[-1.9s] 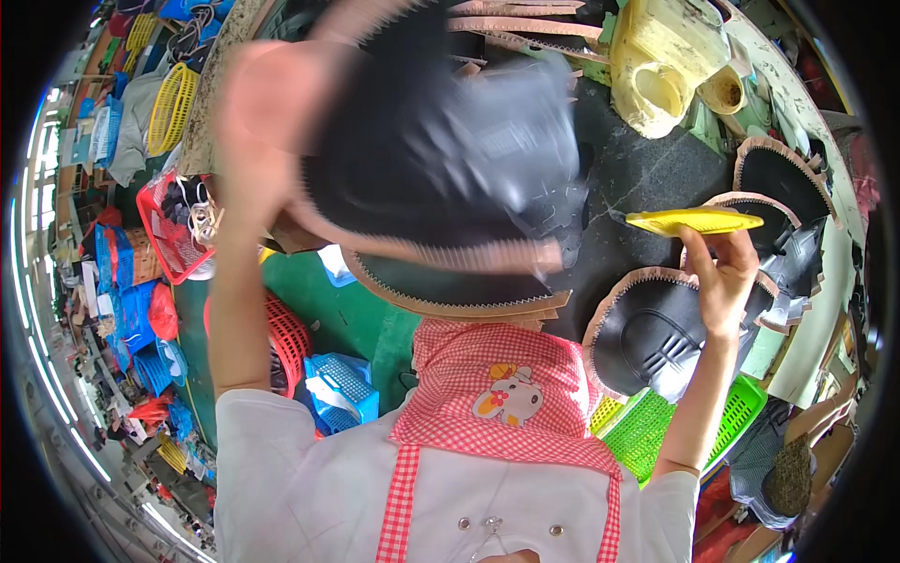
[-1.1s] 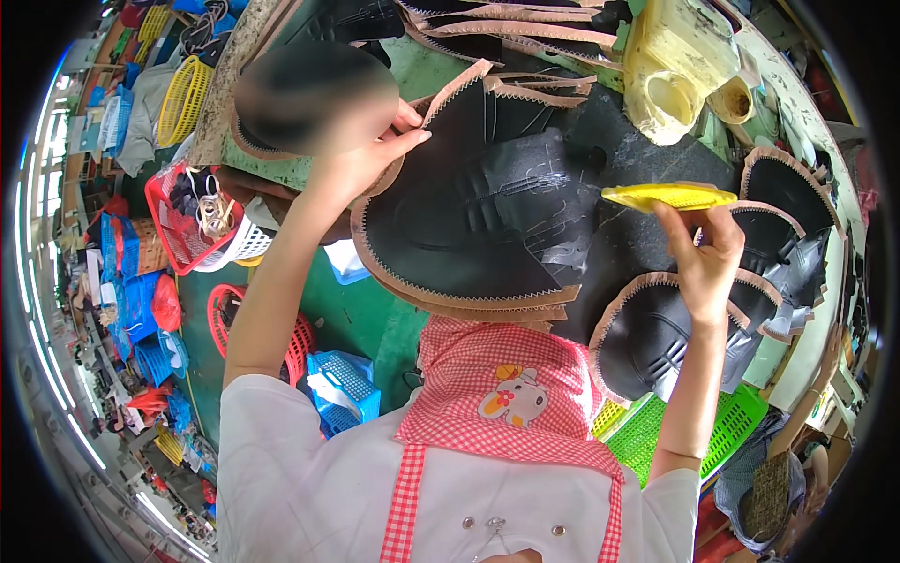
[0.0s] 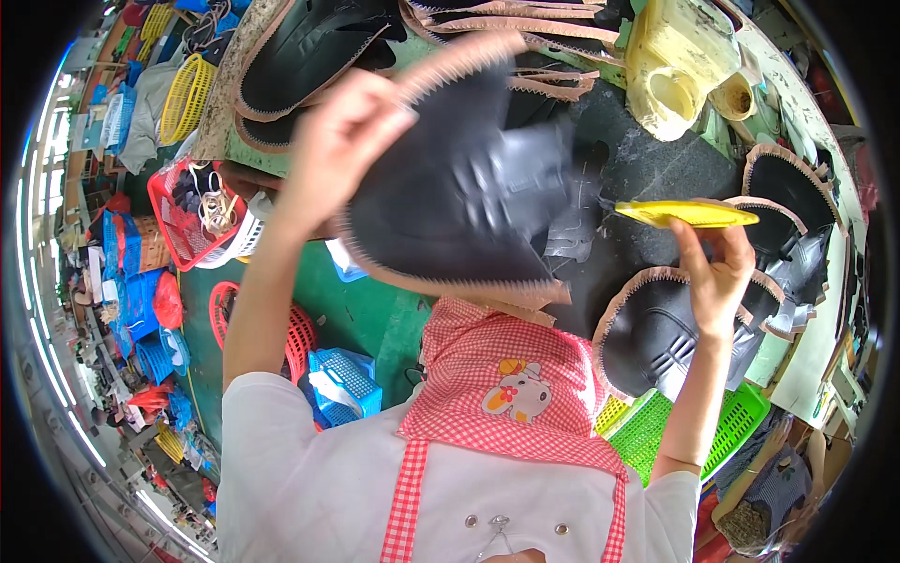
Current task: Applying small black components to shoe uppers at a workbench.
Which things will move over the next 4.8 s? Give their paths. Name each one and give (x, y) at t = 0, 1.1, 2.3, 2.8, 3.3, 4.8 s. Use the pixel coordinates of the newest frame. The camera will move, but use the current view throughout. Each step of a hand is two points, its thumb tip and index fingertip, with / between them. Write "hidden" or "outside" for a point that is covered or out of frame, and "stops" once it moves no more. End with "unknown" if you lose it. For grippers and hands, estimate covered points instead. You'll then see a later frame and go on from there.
yellow glue brush: (683, 214) (691, 231) (631, 225) (694, 225) (621, 172) (693, 204)
black shoe upper: hidden hidden (493, 204) (492, 193) (313, 53) hidden
left hand: (403, 126)/(390, 112) (294, 53)/(295, 48) (235, 2)/outside (433, 129)/(422, 107) (451, 117)/(455, 55) (452, 99)/(447, 92)
right hand: (671, 225)/(683, 210) (675, 239)/(687, 226) (626, 236)/(627, 221) (683, 234)/(695, 218) (622, 190)/(630, 172) (679, 215)/(689, 207)

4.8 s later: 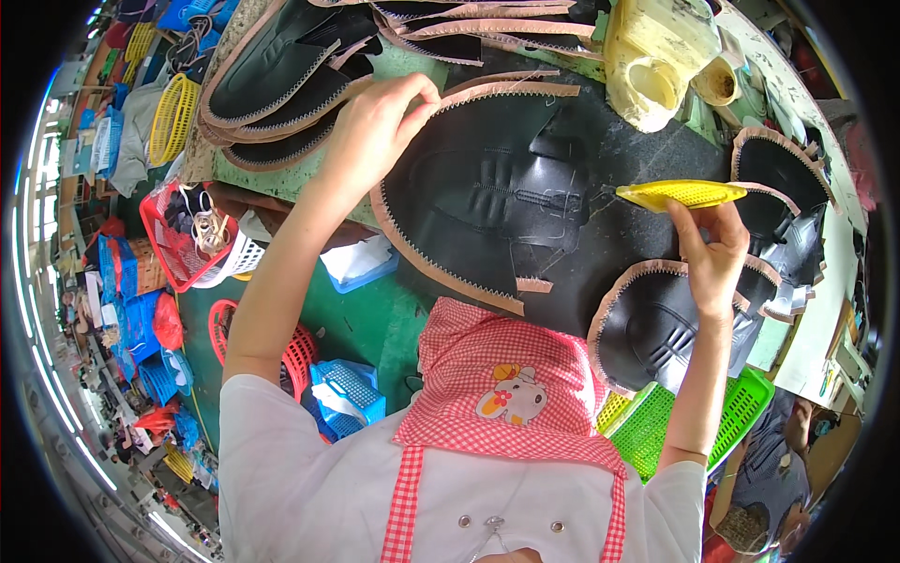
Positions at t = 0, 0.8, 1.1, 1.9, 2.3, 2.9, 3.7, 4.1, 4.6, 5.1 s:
yellow glue brush: (681, 194) (690, 202) (593, 181) (684, 62) stops
black shoe upper: (485, 190) (362, 112) (281, 41) hidden hidden hidden hidden hidden hidden hidden
black shoe upper: (654, 331) (654, 331) (654, 331) (654, 331) (651, 328) (692, 255) (736, 239) (735, 237) (638, 294) (583, 308)
left hand: (430, 106)/(425, 100) (279, 52)/(280, 45) (341, 98)/(341, 69) (289, 87)/(283, 62) (614, 298)/(660, 273) (644, 210)/(661, 199) (681, 228)/(706, 218) (722, 201)/(741, 151) (750, 210)/(762, 183) (604, 261)/(607, 221)
right hand: (667, 206)/(677, 197) (675, 210)/(684, 194) (604, 189)/(605, 171) (759, 285)/(756, 311) (700, 366)/(700, 370) (722, 315)/(735, 310) (776, 260)/(781, 265) (802, 229)/(790, 235) (703, 329)/(707, 305) (697, 347)/(725, 326)

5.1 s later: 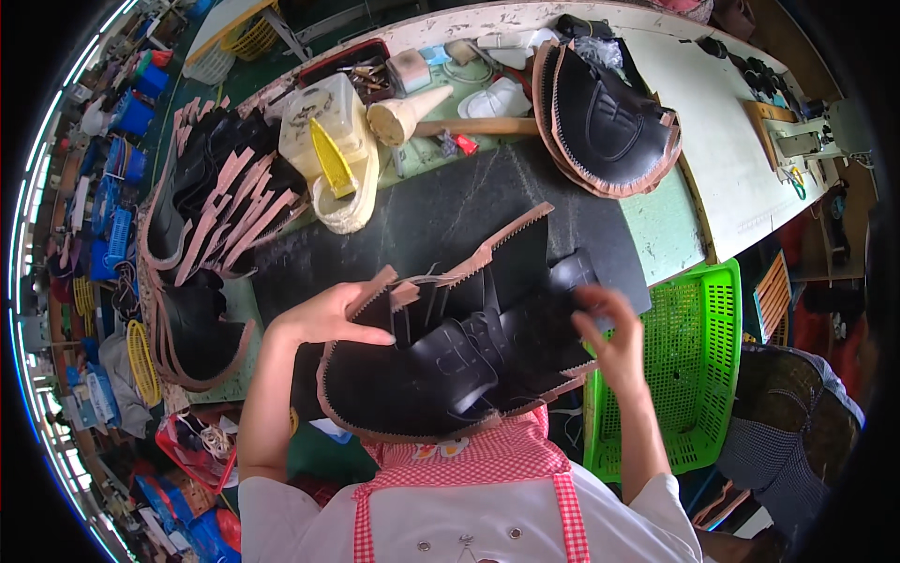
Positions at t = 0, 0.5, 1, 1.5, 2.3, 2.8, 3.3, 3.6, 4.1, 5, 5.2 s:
yellow glue brush: (332, 158) (332, 158) (332, 158) (398, 127) (339, 306) (414, 247) (373, 313) (361, 322) (415, 268) (349, 323) (377, 294)
black shoe upper: (422, 373) (410, 395) (336, 350) (343, 348) (339, 347) (204, 325) (168, 329) (168, 329) (168, 329) hidden hidden
black shoe upper: hidden hidden hidden hidden hidden (293, 382) (311, 369) (318, 366) (323, 364) (166, 339) (166, 339)
left hand: (393, 338)/(399, 301) (379, 363)/(383, 316) (304, 312)/(287, 258) (303, 361)/(259, 305) (302, 360)/(267, 305) (155, 353)/(131, 337) (280, 348)/(261, 318) (280, 341)/(261, 319) (276, 343)/(261, 325) (277, 358)/(257, 336) (271, 354)/(253, 339)
right hand: (574, 322)/(589, 282) (476, 356)/(489, 278) (368, 183)/(396, 160) (409, 113)/(413, 110) (367, 304)/(354, 294) (436, 253)/(434, 224) (396, 314)/(386, 305) (384, 319)/(372, 309) (431, 279)/(433, 258) (373, 318)/(364, 310) (398, 297)/(391, 285)

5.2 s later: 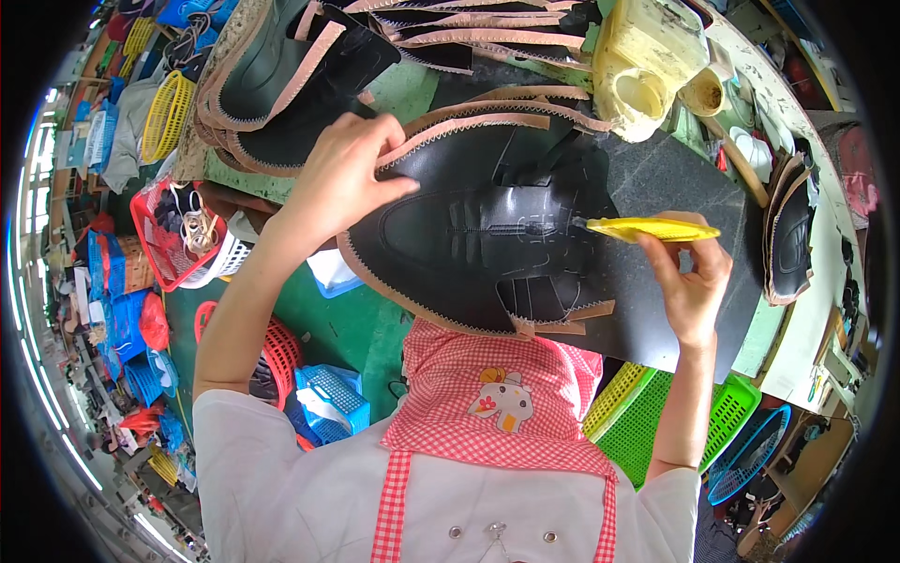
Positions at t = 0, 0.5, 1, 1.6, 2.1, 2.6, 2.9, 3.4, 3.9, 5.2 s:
yellow glue brush: (651, 229) (607, 221) (685, 235) (651, 229) (689, 239) (648, 221) (685, 223) (624, 207) (698, 211) (678, 76)
black shoe upper: (457, 228) (261, 40) (261, 40) hidden hidden hidden hidden hidden hidden hidden
black shoe upper: hidden (486, 202) (494, 202) (309, 51) hidden hidden hidden hidden hidden hidden
black shoe upper: hidden hidden hidden (502, 208) (434, 149) (273, 78) (273, 78) hidden hidden hidden
black shoe upper: hidden hidden hidden hidden (528, 258) (508, 222) (507, 221) (341, 68) hidden hidden
black shoe upper: hidden hidden hidden hidden hidden hidden hidden (511, 221) (466, 169) hidden
black shoe upper: hidden hidden hidden hidden hidden hidden hidden (459, 138) (459, 138) (289, 80)
stack of black shoe uppers: (787, 229) (787, 229) (787, 229) (787, 229) (787, 229) (787, 229) (787, 229) (787, 229) (787, 229) (801, 249)
left hand: (396, 178)/(387, 145) (337, 113)/(340, 69) (416, 131)/(407, 116) (430, 173)/(427, 125) (297, 98)/(300, 84) (435, 194)/(436, 147) (443, 178)/(429, 143) (336, 98)/(324, 55) (348, 119)/(330, 96) (204, 76)/(191, 61)
right hand: (639, 240)/(648, 226) (606, 234)/(616, 215) (671, 246)/(687, 225) (643, 238)/(653, 223) (673, 245)/(684, 229) (647, 230)/(652, 212) (672, 232)/(685, 216) (626, 214)/(631, 197) (682, 216)/(692, 202) (776, 210)/(780, 212)

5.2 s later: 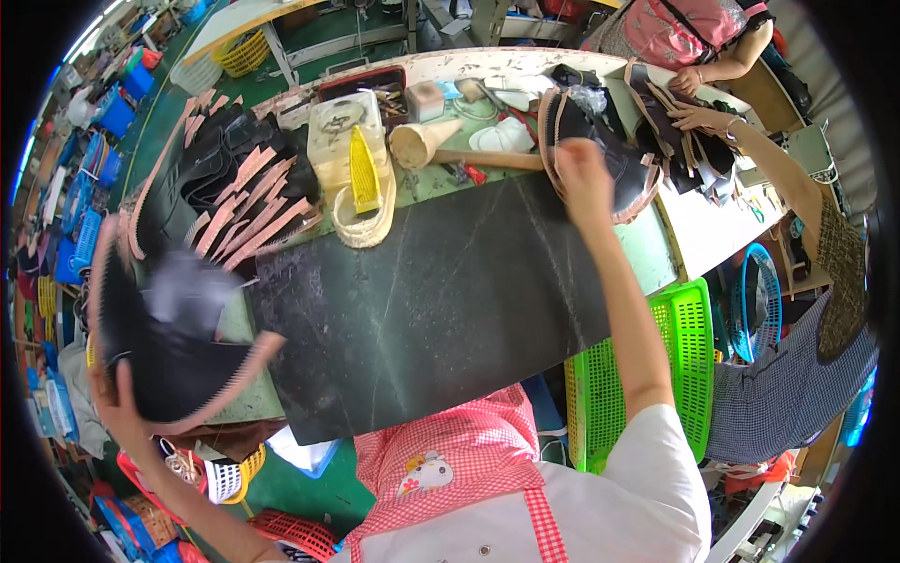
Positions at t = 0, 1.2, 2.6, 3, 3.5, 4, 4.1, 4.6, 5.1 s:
black shoe upper: (172, 338) (142, 357) stops
stack of black shoe uppers: (605, 158) (575, 277) (414, 404) (415, 427) (350, 459) stops
black shoe upper: hidden hidden (544, 216) (453, 318) (461, 287) (440, 344) (439, 351) (450, 339) (457, 328)
left hand: (122, 357)/(108, 346) (504, 302)/(492, 258) (382, 352)/(365, 305) (392, 359)/(370, 304) (177, 457)/(174, 450) (205, 437)/(206, 428) (287, 401)/(281, 369) (268, 415)/(278, 381) (210, 393)/(224, 372)
right hand: (557, 156)/(566, 151) (622, 290)/(607, 272) (591, 254)/(590, 207) (507, 302)/(504, 261) (482, 298)/(478, 265) (472, 325)/(474, 317) (474, 328)/(470, 314) (463, 337)/(462, 295) (488, 318)/(472, 286)

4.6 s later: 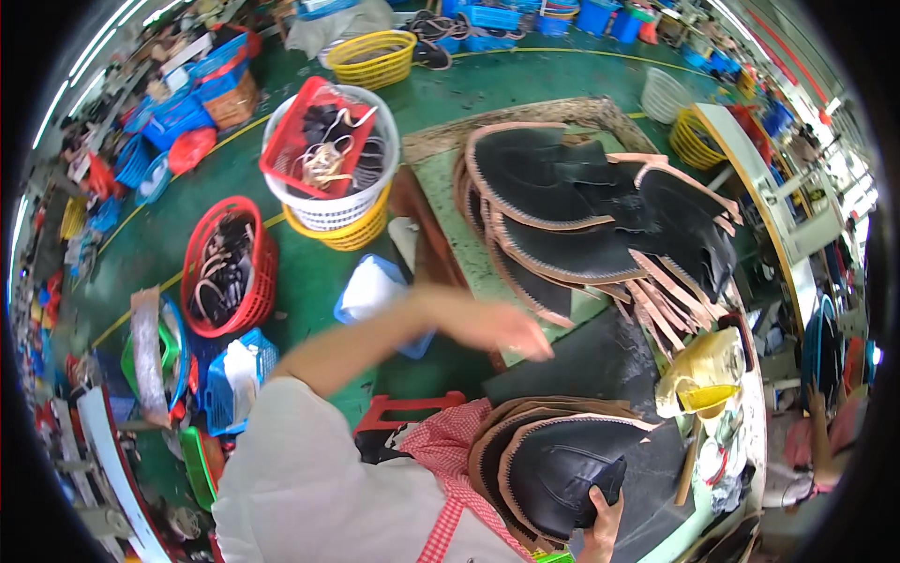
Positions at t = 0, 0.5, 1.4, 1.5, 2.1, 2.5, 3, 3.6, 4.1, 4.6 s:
yellow glue brush: (707, 397) (707, 397) (707, 397) (707, 397) (689, 432) (630, 452) (654, 460) (672, 480) (620, 442) (646, 469)
stack of black shoe uppers: (499, 464) (499, 464) (521, 420) (516, 420) (515, 442) stops
black shoe upper: (570, 472) (575, 472) (559, 405) (557, 403) (571, 404) (556, 403) (560, 401) (594, 370) (557, 191) hidden
black shoe upper: hidden hidden hidden hidden hidden hidden hidden hidden (540, 393) (554, 179)
left hand: (531, 360)/(549, 356) (534, 284)/(548, 293) (577, 376)/(596, 343) (575, 375)/(595, 343) (558, 398)/(615, 371) (540, 393)/(594, 390) (547, 385)/(601, 369) (584, 277)/(597, 282) (545, 338)/(573, 309) (572, 330)/(575, 324)
right hand: (590, 489)/(604, 470) (604, 500)/(610, 474) (687, 430)/(684, 437) (698, 419)/(697, 427) (701, 438)/(699, 430) (620, 459)/(633, 449) (637, 469)/(649, 462) (659, 484)/(672, 477) (613, 451)/(625, 442) (634, 476)/(647, 470)

